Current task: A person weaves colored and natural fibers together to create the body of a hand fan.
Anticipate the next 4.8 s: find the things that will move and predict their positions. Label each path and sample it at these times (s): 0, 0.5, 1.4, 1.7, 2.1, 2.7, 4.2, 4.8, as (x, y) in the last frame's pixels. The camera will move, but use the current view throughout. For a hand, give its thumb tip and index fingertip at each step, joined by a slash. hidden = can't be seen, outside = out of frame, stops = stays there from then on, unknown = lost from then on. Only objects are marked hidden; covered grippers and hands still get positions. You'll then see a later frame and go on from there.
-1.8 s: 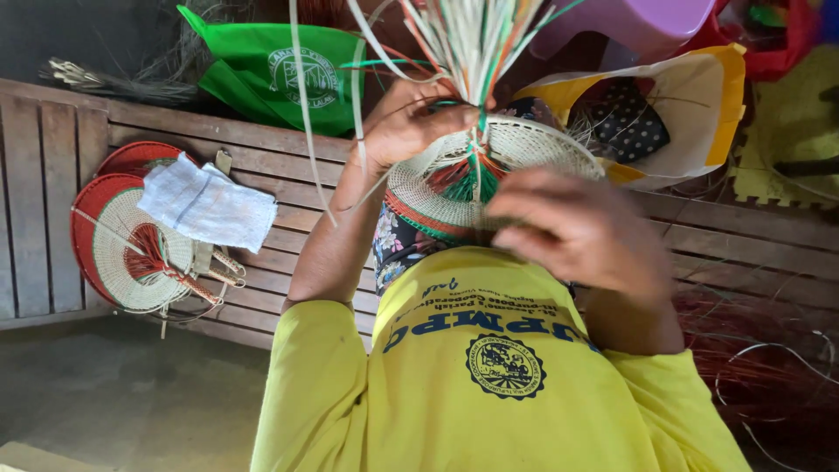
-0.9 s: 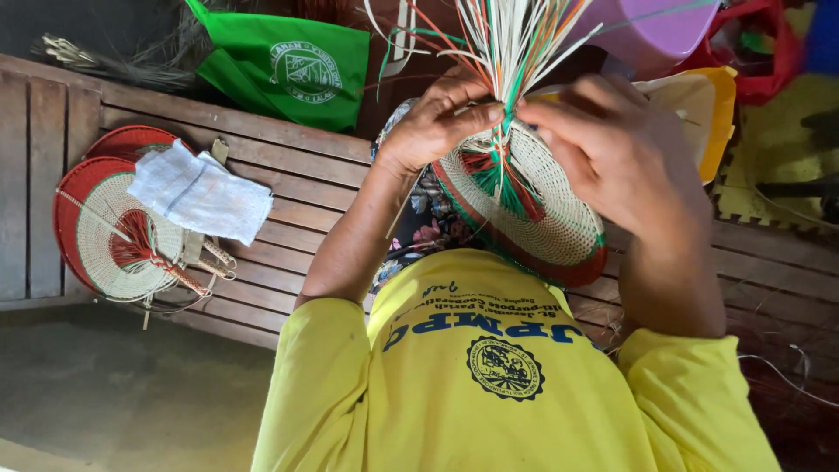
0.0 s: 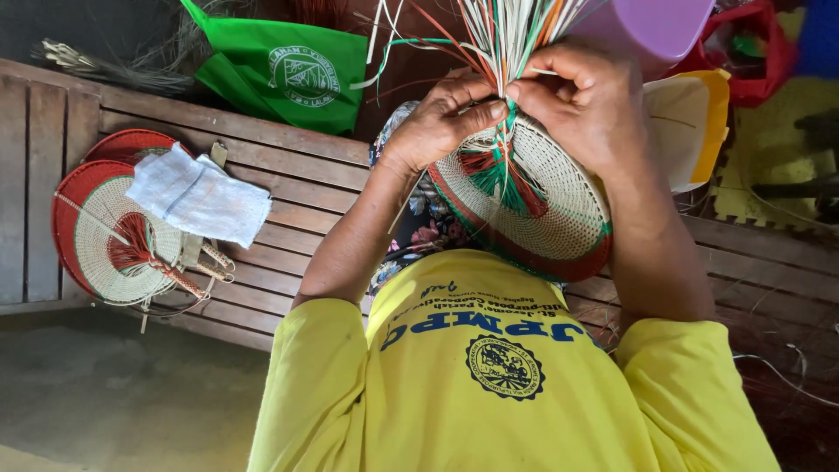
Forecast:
left hand: (505, 110)/(518, 88) (511, 108)/(521, 93) (506, 104)/(481, 128) (510, 107)/(497, 126) (508, 104)/(499, 120) (506, 105)/(504, 117) stops
right hand: (512, 84)/(521, 81) (501, 60)/(508, 78) (529, 87)/(528, 86) (536, 72)/(527, 65) (530, 72)/(531, 65) (523, 93)/(526, 90) (516, 81)/(524, 75) (520, 102)/(524, 94)

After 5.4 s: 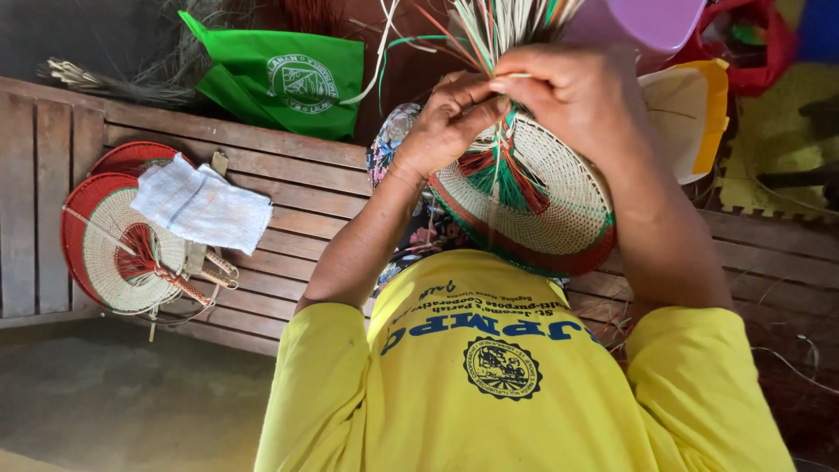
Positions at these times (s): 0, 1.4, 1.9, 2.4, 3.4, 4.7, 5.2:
partly woven round fan with loose colored fibers: (505, 152) (502, 152) (500, 153) (494, 157) (496, 160) (483, 153) (494, 150)
left hand: (509, 104)/(505, 104) (507, 98)/(481, 121) (502, 104)/(479, 124) (498, 114)/(463, 133) (493, 112)/(457, 134) (472, 96)/(460, 119) (488, 101)/(510, 85)
right hand: (498, 78)/(496, 81) (515, 98)/(515, 87) (506, 151)/(513, 147) (499, 202)/(504, 192) (497, 96)/(507, 95) (500, 151)/(483, 142) (523, 140)/(513, 131)

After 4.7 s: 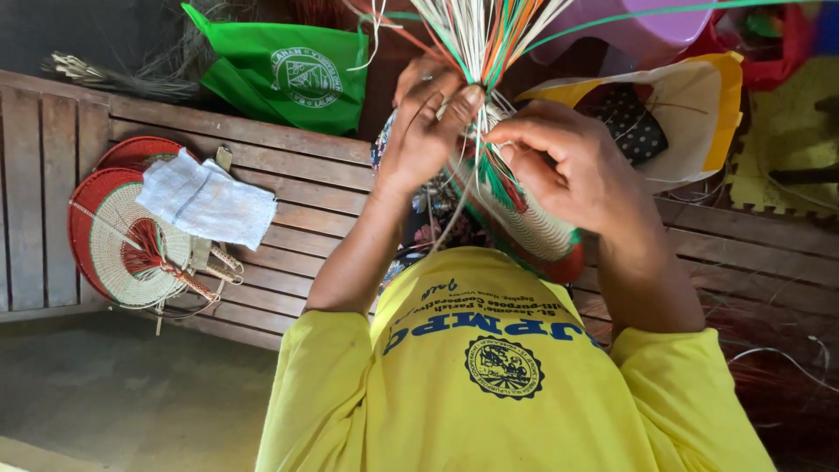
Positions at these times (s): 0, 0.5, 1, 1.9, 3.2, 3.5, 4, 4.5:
partly woven round fan with loose colored fibers: (488, 149) (499, 146) (524, 149) (523, 147) (524, 147) (524, 146) (519, 146) (508, 152)
left hand: (477, 91)/(464, 114) (493, 96)/(516, 79) (519, 96)/(538, 81) (517, 95)/(539, 80) (517, 95)/(536, 81) (517, 92)/(527, 94) (517, 98)/(493, 118) (509, 108)/(532, 92)
right hand: (505, 148)/(488, 139) (529, 136)/(519, 127) (534, 92)/(538, 84) (544, 62)/(561, 67) (536, 92)/(541, 88) (542, 99)/(543, 91) (523, 185)/(524, 169) (571, 164)/(567, 154)

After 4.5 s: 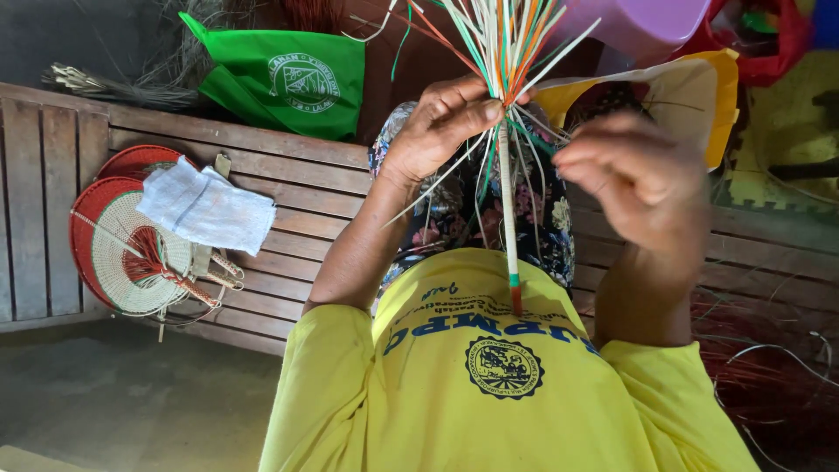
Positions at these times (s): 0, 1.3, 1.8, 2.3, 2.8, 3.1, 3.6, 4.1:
partly woven round fan with loose colored fibers: (503, 155) (506, 157) (519, 159) (518, 159) (521, 161) (523, 162) stops
left hand: (503, 111)/(526, 95) (511, 113)/(535, 97) (516, 113)/(536, 93) (518, 112)/(539, 88) (520, 112)/(534, 115) (522, 111)/(535, 117) (523, 107)/(522, 122) (525, 114)/(537, 105)
right hand: (566, 166)/(561, 156) (538, 222)/(524, 200) (552, 110)/(545, 101) (541, 85)/(546, 92) (546, 84)/(554, 87) (559, 95)/(543, 88) (535, 87)/(539, 95) (521, 78)/(517, 80)

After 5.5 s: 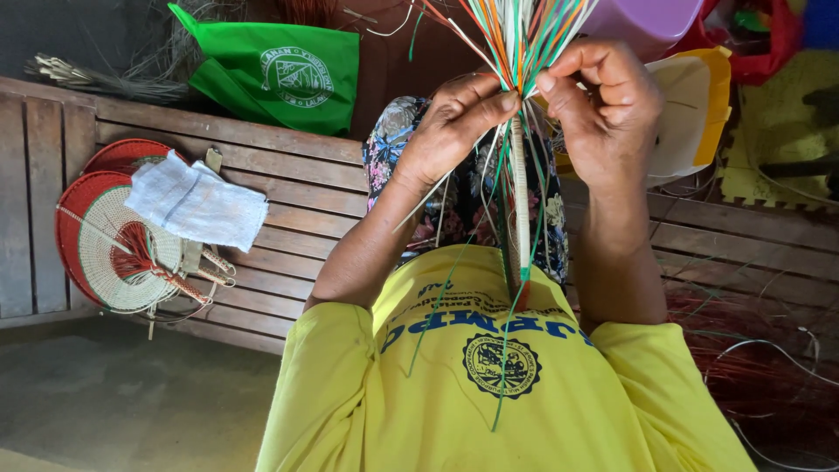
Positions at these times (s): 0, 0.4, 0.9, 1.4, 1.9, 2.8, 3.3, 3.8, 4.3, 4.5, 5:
partly woven round fan with loose colored fibers: (518, 151) (521, 150) (521, 149) (523, 148) (521, 148) (523, 144) (528, 144) (524, 143) (521, 144) (519, 141) (512, 132)
left hand: (517, 98)/(537, 89) (522, 97)/(545, 78) (521, 94)/(533, 98) (526, 94)/(534, 102) (523, 96)/(529, 106) (523, 92)/(533, 96) (530, 94)/(542, 87) (523, 91)/(544, 73) (518, 90)/(538, 78) (513, 89)/(530, 85) (502, 95)/(521, 76)
right hand: (540, 71)/(557, 73) (561, 69)/(547, 64) (542, 67)/(550, 63) (551, 62)/(537, 60) (568, 68)/(547, 53) (534, 76)/(545, 76) (518, 58)/(523, 50) (561, 73)/(560, 61) (523, 84)/(536, 76) (526, 79)/(533, 76) (438, 181)/(438, 178)

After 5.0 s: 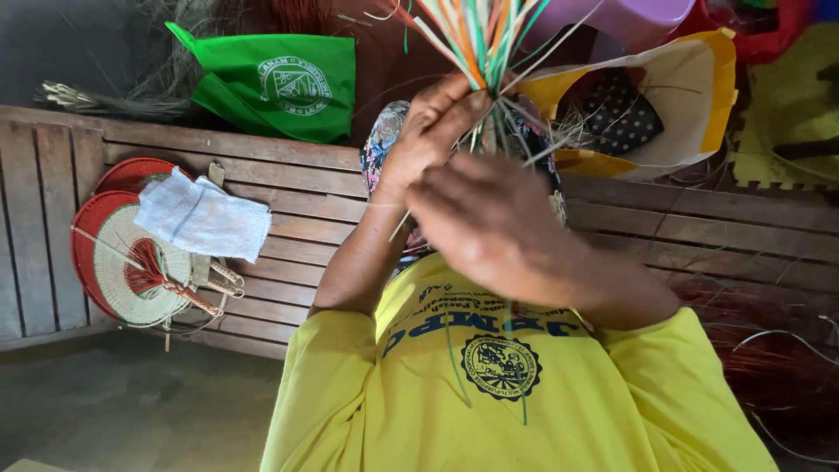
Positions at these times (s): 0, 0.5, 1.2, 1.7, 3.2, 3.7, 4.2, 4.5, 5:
partly woven round fan with loose colored fibers: (494, 139) (463, 148) (450, 143) (468, 137) (483, 142) (475, 139) (458, 146) (463, 146) (475, 155)
left hand: (485, 101)/(503, 81) (457, 110)/(478, 91) (454, 109)/(471, 98) (470, 100)/(487, 68) (490, 116)/(502, 74) (435, 175)/(437, 170) (383, 123)/(390, 55) (433, 79)/(432, 41) (493, 116)/(510, 76)
right hand: (420, 194)/(419, 192) (390, 232)/(388, 226) (510, 436)/(461, 411) (560, 470)/(470, 439) outside/(510, 52) outside/(503, 58) (445, 5)/(476, 42) (452, 16)/(428, 49) (457, 27)/(467, 47)

